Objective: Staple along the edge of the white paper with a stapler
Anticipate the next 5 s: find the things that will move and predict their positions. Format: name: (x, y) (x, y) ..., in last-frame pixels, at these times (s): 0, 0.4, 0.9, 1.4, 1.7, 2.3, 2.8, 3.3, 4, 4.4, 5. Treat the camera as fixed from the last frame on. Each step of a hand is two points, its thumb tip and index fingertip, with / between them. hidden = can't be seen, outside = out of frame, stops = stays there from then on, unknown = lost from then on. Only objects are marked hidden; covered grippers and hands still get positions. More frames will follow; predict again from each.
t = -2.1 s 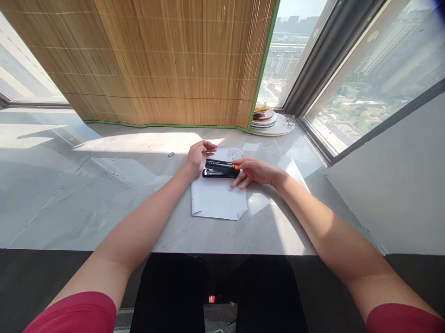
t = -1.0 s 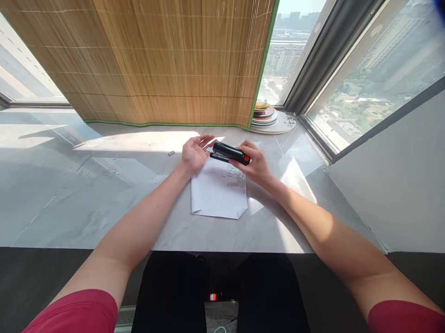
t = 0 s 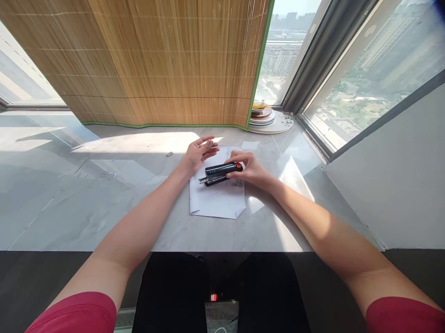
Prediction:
black stapler with orange button: (222, 173) (223, 178) (223, 178) (223, 178) (223, 178) (223, 178) (223, 178) (231, 159) stops
small strip of staples: (211, 144) (222, 153) (226, 158) (257, 148) (256, 151) (258, 153) (259, 153) hidden hidden hidden hidden
small strip of staples: (169, 154) (169, 154) (169, 154) (169, 154) (169, 154) (168, 155) (190, 137) (211, 152) (215, 162) hidden hidden
left hand: (214, 139)/(214, 139) (226, 154)/(222, 151) (227, 154)/(225, 151) (217, 140)/(217, 148) (213, 139)/(214, 148) (169, 158)/(166, 154) (188, 141)/(190, 142) (209, 153)/(209, 154) (214, 164)/(213, 164) stops
right hand: (227, 175)/(225, 168) (228, 161)/(227, 157) (229, 159)/(229, 160) (261, 148)/(263, 150) (258, 151)/(263, 153) (260, 151)/(266, 152) (226, 183)/(220, 171) (231, 161)/(232, 154) stops

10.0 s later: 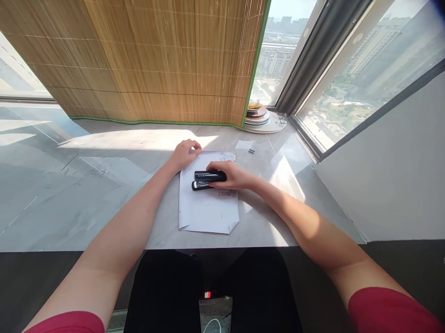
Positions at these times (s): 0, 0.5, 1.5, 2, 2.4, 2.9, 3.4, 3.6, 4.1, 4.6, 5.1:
black stapler with orange button: (209, 179) (236, 190) (206, 183) (206, 183) (206, 183) (229, 179) (272, 179) (269, 184) (264, 184) (260, 186) (260, 188)
white paper with handwriting: (209, 192) (238, 199) (211, 196) (218, 188) (231, 191) (231, 191) (223, 181) stops
left hand: (200, 151)/(200, 151) (195, 144)/(194, 149) (164, 124)/(159, 143) (189, 136)/(182, 148) (211, 162)/(218, 154) (209, 165)/(214, 157) (203, 156)/(201, 145) (204, 157)/(202, 146) (231, 190)/(242, 186) (233, 199)/(250, 194) (229, 198)/(253, 194)
right hand: (212, 185)/(210, 178) (242, 194)/(242, 187) (202, 159)/(207, 145) (210, 155)/(215, 141) (221, 155)/(222, 142) (227, 182)/(225, 176) (267, 181)/(263, 175) (261, 187)/(257, 181) (242, 160)/(258, 173) (241, 163)/(256, 177) (241, 165)/(260, 178)

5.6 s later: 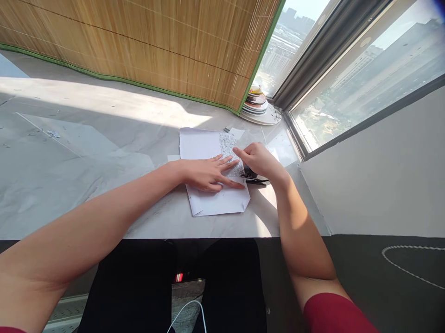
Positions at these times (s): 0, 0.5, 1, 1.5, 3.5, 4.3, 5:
black stapler with orange button: (254, 175) (249, 172) (243, 175) (239, 176) (261, 152) (227, 156) (227, 156)
white paper with handwriting: (213, 172) (216, 177) (217, 178) (217, 179) (215, 180) (197, 174) (197, 174)
left hand: (222, 190)/(242, 186) (226, 196)/(243, 187) (226, 197)/(246, 188) (226, 197)/(244, 188) (223, 196)/(243, 183) (217, 138)/(208, 150) (179, 102)/(171, 123)
right hand: (233, 149)/(250, 163) (230, 146)/(247, 160) (222, 149)/(236, 165) (219, 152)/(231, 168) (257, 157)/(259, 152) (231, 134)/(228, 142) (178, 128)/(181, 120)

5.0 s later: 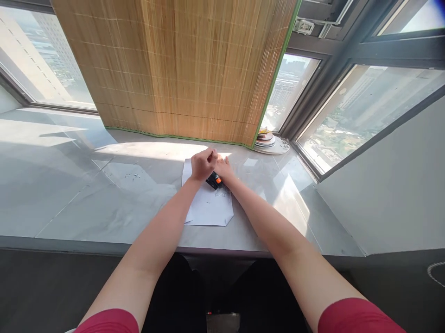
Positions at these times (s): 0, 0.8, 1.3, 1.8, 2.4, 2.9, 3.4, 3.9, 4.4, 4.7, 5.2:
black stapler with orange button: (215, 180) (215, 180) (229, 180) (230, 179) (230, 178) (231, 179) (230, 180) (231, 180) (231, 179) (231, 181) (224, 173)
left hand: (216, 150)/(210, 163) (232, 160)/(223, 171) (227, 160)/(226, 164) (231, 163)/(225, 171) stops

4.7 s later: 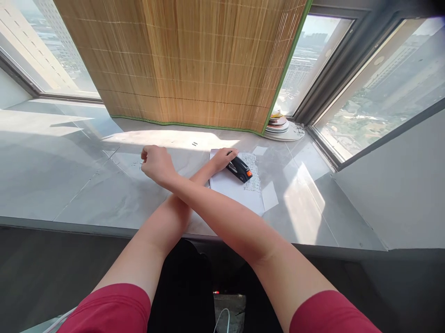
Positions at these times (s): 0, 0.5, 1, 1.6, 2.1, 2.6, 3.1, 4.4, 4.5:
black stapler with orange button: (239, 168) (232, 161) (239, 161) (238, 165) (238, 165) (237, 165) (246, 149) (238, 170) (239, 170)
left hand: (238, 150)/(233, 160) (237, 148)/(234, 157) (230, 137)/(234, 155) (229, 135)/(233, 153) (214, 130)/(226, 142) (209, 132)/(222, 139) (219, 136)/(235, 147) (231, 160)/(237, 150) (237, 158)/(239, 148)
right hand: (149, 164)/(141, 161) (222, 155)/(222, 158) (241, 168)/(240, 162) (251, 163)/(242, 161) (253, 165)/(242, 161) (239, 172)/(235, 163) (252, 154)/(241, 151) (240, 167)/(234, 160) (244, 161)/(237, 153)

